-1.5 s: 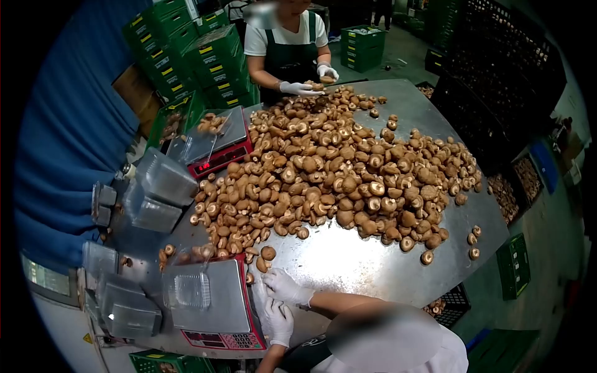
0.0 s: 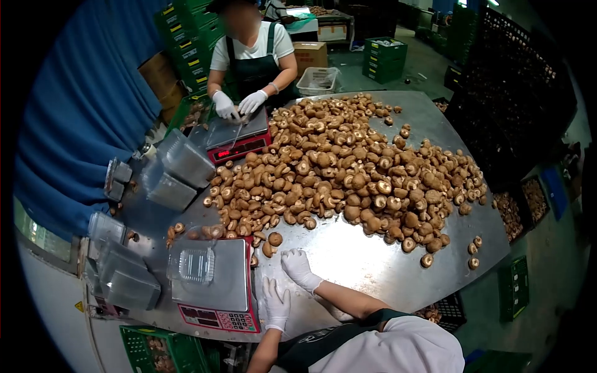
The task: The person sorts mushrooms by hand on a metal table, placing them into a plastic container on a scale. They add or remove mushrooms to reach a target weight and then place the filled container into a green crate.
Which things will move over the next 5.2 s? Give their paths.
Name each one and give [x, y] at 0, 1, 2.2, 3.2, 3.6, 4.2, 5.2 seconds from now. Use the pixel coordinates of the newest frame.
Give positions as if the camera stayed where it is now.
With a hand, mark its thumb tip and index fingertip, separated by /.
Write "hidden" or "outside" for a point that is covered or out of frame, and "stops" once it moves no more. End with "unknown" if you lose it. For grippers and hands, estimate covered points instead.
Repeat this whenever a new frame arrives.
brown shiitake mushroom: hidden hidden hidden hidden hidden [448, 234] [412, 194]
left hand: [287, 292]/[273, 280] [287, 292]/[276, 282] [286, 292]/[278, 282] [286, 291]/[279, 281] [286, 291]/[279, 281] [286, 291]/[279, 281] [322, 256]/[318, 240]
right hand: [284, 260]/[284, 257] [372, 284]/[373, 282] [353, 287]/[351, 277] [395, 227]/[393, 216] [382, 200]/[377, 179] [441, 234]/[450, 223] [405, 198]/[411, 190]

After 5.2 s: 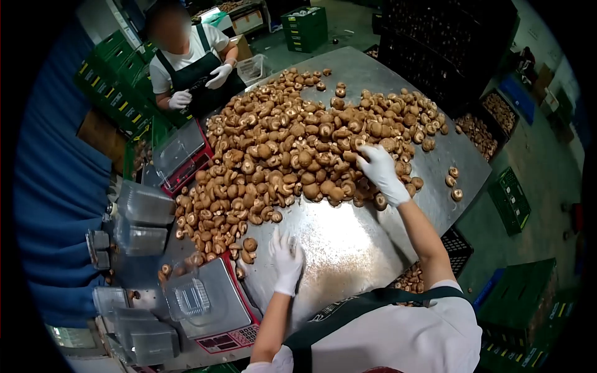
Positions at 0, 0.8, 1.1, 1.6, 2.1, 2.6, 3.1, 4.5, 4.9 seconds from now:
bunch of brown mushrooms: hidden [334, 153] [334, 153] [351, 151] [322, 167] [257, 237] [271, 254] hidden hidden
brown shiitake mushroom: [362, 152] [460, 216] hidden hidden hidden hidden hidden hidden hidden
brown shiitake mushroom: hidden hidden hidden hidden hidden hidden [324, 229] [314, 258] [304, 255]
brown shiitake mushroom: hidden hidden hidden hidden hidden [380, 240] hidden [338, 250] [338, 251]
left hand: [296, 245]/[286, 232] [313, 178]/[294, 152] [306, 131]/[275, 108] [352, 170]/[345, 137] [318, 193]/[317, 172] [275, 251]/[261, 238] [285, 287]/[268, 275] [273, 287]/[259, 277] [287, 288]/[276, 276]
right hand: [356, 158]/[359, 148] [458, 217]/[461, 214] [435, 195]/[443, 186] [365, 146]/[381, 132] [322, 169]/[329, 152] [273, 251]/[267, 228] [388, 216]/[395, 203] [317, 266]/[311, 256] [307, 257]/[298, 250]

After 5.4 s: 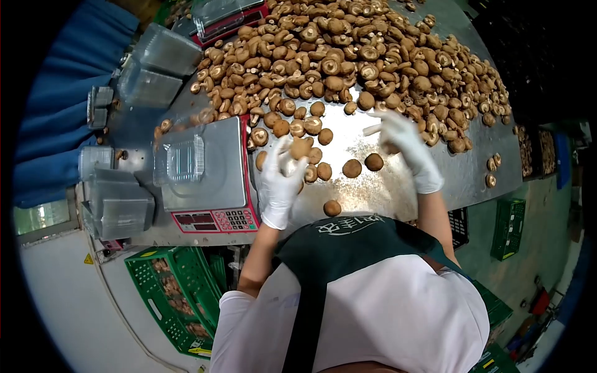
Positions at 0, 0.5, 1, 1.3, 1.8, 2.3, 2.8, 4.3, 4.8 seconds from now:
brown shiitake mushroom: [390, 145] [402, 194] hidden hidden hidden hidden hidden hidden hidden
brown shiitake mushroom: [352, 169] [352, 169] [352, 169] [336, 177] [329, 185] [329, 185] hidden hidden hidden
large shiitake mushroom: [312, 125] [312, 125] [312, 125] [312, 125] [312, 125] [317, 126] [373, 84] [346, 141] [350, 140]
left hand: [304, 158]/[287, 138] [285, 184]/[274, 169] [305, 194]/[291, 168] [312, 183]/[298, 154] [294, 181]/[284, 162] [290, 178]/[278, 162] [335, 215]/[345, 189] [330, 142]/[343, 130] [320, 146]/[311, 125]
right hand: [377, 121]/[368, 119] [402, 195]/[396, 192] [405, 184]/[408, 174] [334, 183]/[332, 159] [331, 149]/[327, 139] [324, 124]/[324, 120] [375, 95]/[382, 77] [356, 158]/[360, 124] [347, 155]/[352, 128]

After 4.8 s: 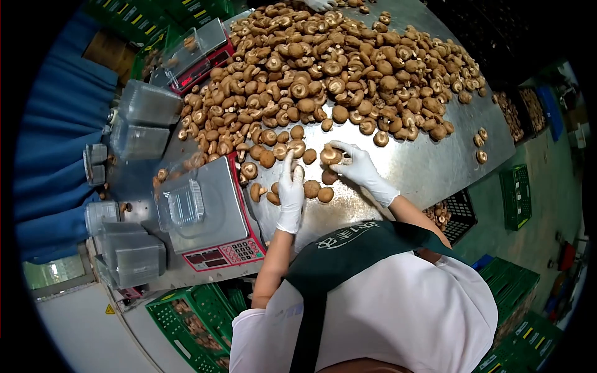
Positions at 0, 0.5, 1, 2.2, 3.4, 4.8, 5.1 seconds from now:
large shiitake mushroom: [330, 156] [321, 172] hidden hidden hidden hidden hidden
brown shiitake mushroom: hidden [297, 133] [297, 133] [358, 147] hidden hidden hidden
brown shiitake mushroom: [296, 147] [296, 147] [294, 149] [268, 135] [282, 133] hidden hidden
brown shiitake mushroom: hidden hidden hidden hidden [263, 147] [311, 137] [311, 137]
left hand: [303, 167]/[291, 150] [301, 203]/[290, 185] [295, 166]/[275, 145] [289, 145]/[285, 137] [265, 150]/[258, 137] [299, 143]/[292, 125] [306, 137]/[298, 122]
right hand: [330, 171]/[329, 144] [329, 196]/[327, 176] [300, 158]/[299, 137] [359, 132]/[351, 139] [288, 129]/[281, 130] [445, 192]/[447, 188] [379, 154]/[380, 148]

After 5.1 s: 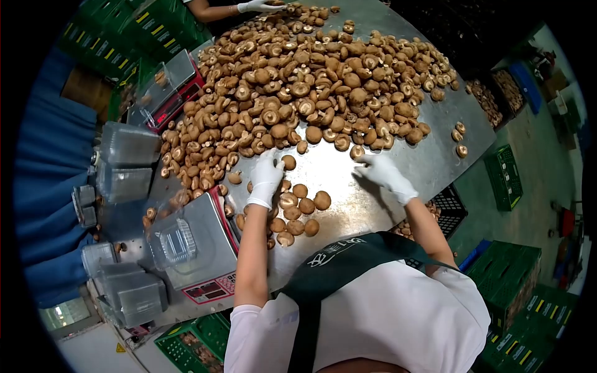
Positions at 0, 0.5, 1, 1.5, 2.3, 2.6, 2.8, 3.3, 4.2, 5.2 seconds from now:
handful of shiitake mushrooms: [313, 134] [304, 142] [308, 171] [306, 158] [335, 166] [419, 195] [438, 208] hidden hidden hidden
brown shiitake mushroom: hidden hidden hidden hidden [285, 127] [284, 155] [297, 160] [297, 160] hidden hidden
brown shiitake mushroom: hidden hidden hidden hidden hidden hidden hidden [325, 132] [368, 172] hidden
left hand: [282, 162]/[274, 149] [293, 175]/[284, 158] [295, 172]/[284, 156] [287, 173]/[281, 163] [280, 137]/[275, 121] [275, 164]/[275, 155] [271, 162]/[264, 147] [283, 138]/[269, 117] [272, 185]/[268, 173] [287, 201]/[269, 186]
right hand: [356, 169]/[357, 162] [298, 156]/[304, 140] [310, 161]/[307, 172] [296, 152]/[297, 145] [333, 168]/[327, 151] [417, 195]/[414, 180] [438, 205]/[441, 191] [319, 141]/[316, 131] [369, 170]/[373, 164] [271, 151]/[273, 145]

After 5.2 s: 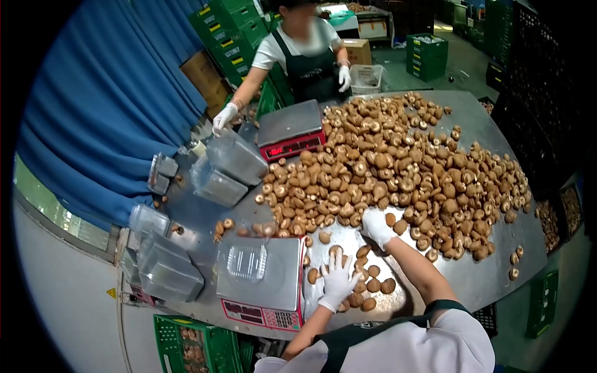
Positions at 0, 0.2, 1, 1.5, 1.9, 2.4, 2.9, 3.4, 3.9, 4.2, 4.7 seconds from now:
small cluster of mushrooms: hidden hidden [421, 238] [412, 242] [398, 261] [404, 262] [386, 265] stops
brown shiitake mushroom: hidden hidden hidden hidden hidden hidden hidden [416, 237] [429, 252] [478, 291] hidden
left hand: [359, 274]/[350, 256] [360, 273]/[351, 255] [373, 259]/[368, 240] [400, 251]/[407, 226] [387, 274]/[388, 262] [404, 276]/[412, 256] [367, 288]/[368, 274] [349, 280]/[348, 269] [340, 272]/[338, 263] [343, 270]/[341, 261] [359, 272]/[361, 259]
right hand: [363, 227]/[367, 223] [365, 226]/[372, 213] [475, 287]/[480, 282] [411, 260]/[425, 242] [410, 280]/[412, 268] [407, 277]/[411, 267] [414, 234]/[414, 230] [415, 241]/[414, 238] [428, 260]/[429, 245] [476, 298]/[480, 286] [449, 277]/[453, 270]

